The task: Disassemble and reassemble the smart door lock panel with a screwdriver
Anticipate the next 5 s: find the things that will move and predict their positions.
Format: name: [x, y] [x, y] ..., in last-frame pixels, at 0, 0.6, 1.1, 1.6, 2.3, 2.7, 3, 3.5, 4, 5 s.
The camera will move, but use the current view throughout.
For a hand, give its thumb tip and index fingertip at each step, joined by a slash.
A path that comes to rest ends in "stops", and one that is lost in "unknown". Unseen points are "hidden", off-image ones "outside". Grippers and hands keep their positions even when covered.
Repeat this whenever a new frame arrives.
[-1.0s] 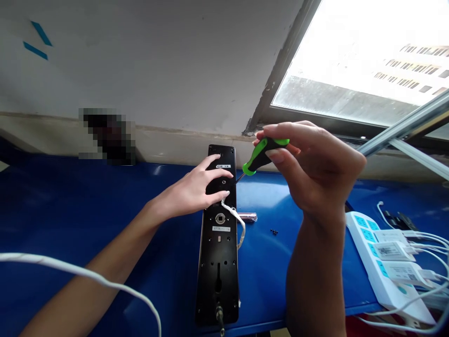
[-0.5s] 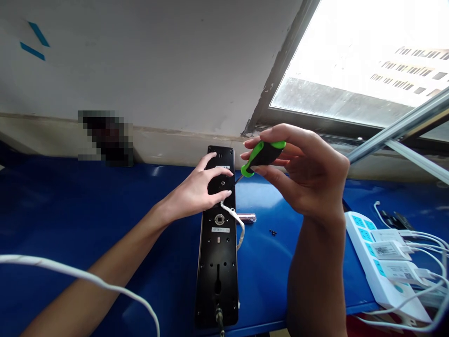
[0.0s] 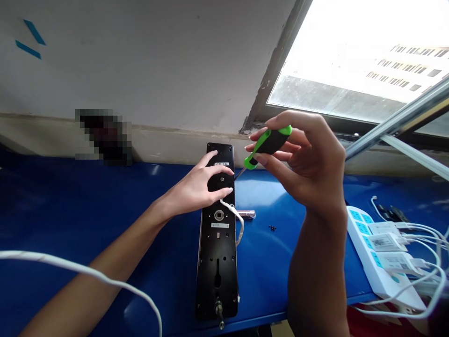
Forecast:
green and black screwdriver: [262, 150] [321, 198] [314, 201] [319, 200] [305, 200] [301, 196] [306, 191] [274, 182] [261, 173] [292, 176]
small black screw: hidden hidden hidden hidden [293, 238] [285, 236] [286, 244] [231, 235] [212, 218] [221, 219]
left hand: [232, 191]/[232, 176] [266, 221]/[270, 205] [271, 238]/[268, 231] unknown
right hand: [256, 163]/[266, 129] [311, 208]/[314, 184] [307, 207]/[313, 191] [309, 206]/[319, 192] [300, 208]/[308, 190] [296, 203]/[303, 188] [296, 202]/[303, 172] [263, 191]/[282, 158] [252, 184]/[277, 151] [281, 188]/[322, 149]

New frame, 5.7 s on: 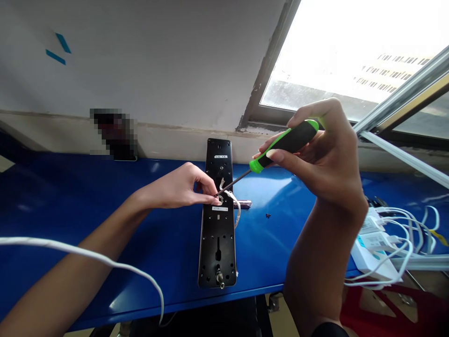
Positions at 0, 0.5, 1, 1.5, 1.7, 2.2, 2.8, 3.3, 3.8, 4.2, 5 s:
green and black screwdriver: [274, 153] [267, 159] [265, 154] [263, 155] [272, 170] [301, 228] [316, 323] outside [293, 330] outside outside
small black screw: [217, 195] [216, 196] [217, 194] [218, 198] [224, 210] [242, 249] outside outside outside hidden hidden
left hand: [222, 204]/[218, 204] [219, 208]/[217, 208] [222, 204]/[218, 205] [223, 207]/[217, 208] [228, 218]/[218, 219] [234, 248]/[234, 236] [227, 262]/[214, 217] [230, 264]/[221, 221] stops
right hand: [267, 161]/[295, 129] [270, 176]/[286, 141] [261, 166]/[278, 133] [253, 165]/[270, 124] [258, 187]/[286, 122] [279, 239]/[338, 196] [288, 314]/[372, 322] [279, 326]/outside [269, 322]/outside outside outside

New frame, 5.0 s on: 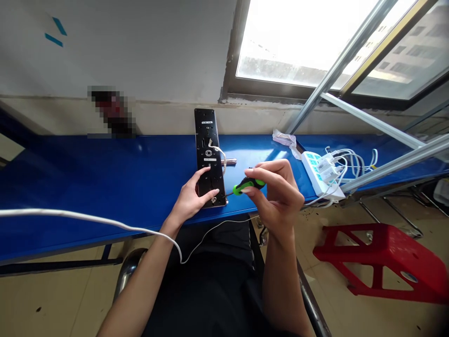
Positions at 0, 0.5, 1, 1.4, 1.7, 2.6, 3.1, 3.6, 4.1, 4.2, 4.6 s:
green and black screwdriver: [246, 184] [247, 181] [245, 175] [245, 180] [244, 178] [244, 177] [246, 182] [237, 182] [284, 168] [289, 163] [288, 156]
left hand: [218, 190]/[211, 168] [218, 190]/[211, 168] [218, 190]/[210, 168] [218, 190]/[210, 169] [218, 190]/[211, 169] [219, 190]/[211, 170] [218, 189]/[211, 170] [218, 190]/[210, 167] [230, 171]/[232, 158] [241, 165]/[244, 158] [247, 172]/[252, 166]
right hand: [247, 184]/[250, 170] [257, 180]/[253, 163] [262, 172]/[250, 155] [250, 179]/[251, 160] [242, 180]/[248, 162] [241, 181]/[250, 162] [238, 184]/[247, 168] [232, 189]/[237, 166] [271, 167]/[303, 150] [277, 162]/[307, 150] [279, 156]/[304, 146]

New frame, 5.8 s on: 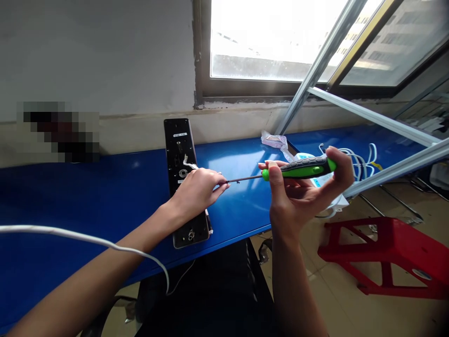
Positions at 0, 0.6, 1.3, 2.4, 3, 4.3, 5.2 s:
green and black screwdriver: [286, 171] [242, 203] [193, 233] [133, 271] [126, 278] [140, 277] [139, 275]
small black screw: [227, 182] [183, 211] [166, 244] [99, 304] [94, 312] [106, 316] [104, 313]
left hand: [227, 187]/[228, 187] [195, 210]/[196, 207] [179, 239]/[183, 234] [179, 249]/[178, 228] stops
right hand: [273, 168]/[323, 151] [230, 196]/[281, 184] [182, 238]/[204, 211] [158, 264]/[131, 242] [156, 271]/[123, 262] [168, 268]/[129, 257] [170, 268]/[134, 255]

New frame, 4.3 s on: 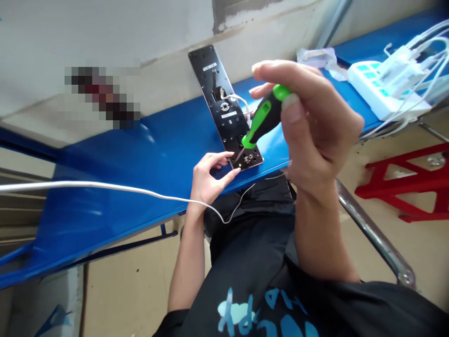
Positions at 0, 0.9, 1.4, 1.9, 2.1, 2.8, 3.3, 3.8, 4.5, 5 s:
green and black screwdriver: [260, 122] [257, 122] [248, 127] [248, 130] [248, 126] [245, 128] [242, 131] [295, 100] [352, 51] [339, 60]
small black screw: [234, 161] [232, 160] [231, 157] [228, 159] [227, 158] [224, 161] [225, 160] hidden hidden hidden
left hand: [240, 170]/[234, 156] [239, 171]/[235, 155] [238, 169]/[235, 156] [238, 170]/[234, 156] [237, 170]/[234, 155] [238, 170]/[234, 157] [238, 170]/[234, 157] [229, 155]/[229, 147] [280, 97]/[283, 96] [272, 118]/[277, 118]
right hand: [284, 111]/[265, 76] [281, 117]/[274, 66] [264, 128]/[262, 81] [255, 127]/[257, 93] [263, 120]/[252, 87] [242, 132]/[248, 92] [239, 138]/[241, 97] [276, 115]/[340, 33] [328, 59]/[370, 25] [321, 66]/[352, 37]

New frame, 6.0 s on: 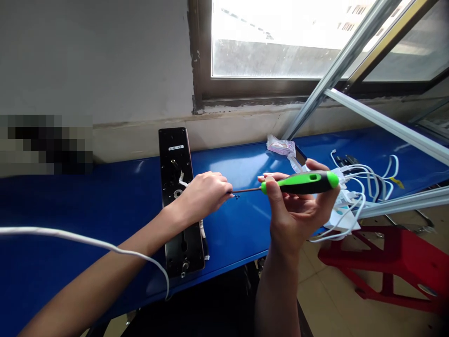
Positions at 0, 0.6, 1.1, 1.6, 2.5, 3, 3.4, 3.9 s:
green and black screwdriver: [291, 185] [156, 124] [161, 124] [175, 120] [161, 128] [170, 137] [174, 150] [178, 150]
small black screw: [232, 192] [159, 184] [162, 182] [165, 179] [128, 175] [144, 175] [148, 179] [153, 178]
left hand: [231, 195]/[228, 197] [179, 189]/[172, 192] [187, 193]/[172, 193] [189, 191]/[175, 190] [187, 198]/[183, 191] [186, 196]/[186, 191] [184, 198]/[185, 192] [185, 199]/[191, 193]
right hand: [263, 181]/[307, 164] [147, 152]/[143, 76] [150, 149]/[152, 93] [162, 149]/[174, 96] [164, 159]/[142, 90] [172, 165]/[150, 113] [175, 174]/[155, 128] [179, 169]/[161, 128]

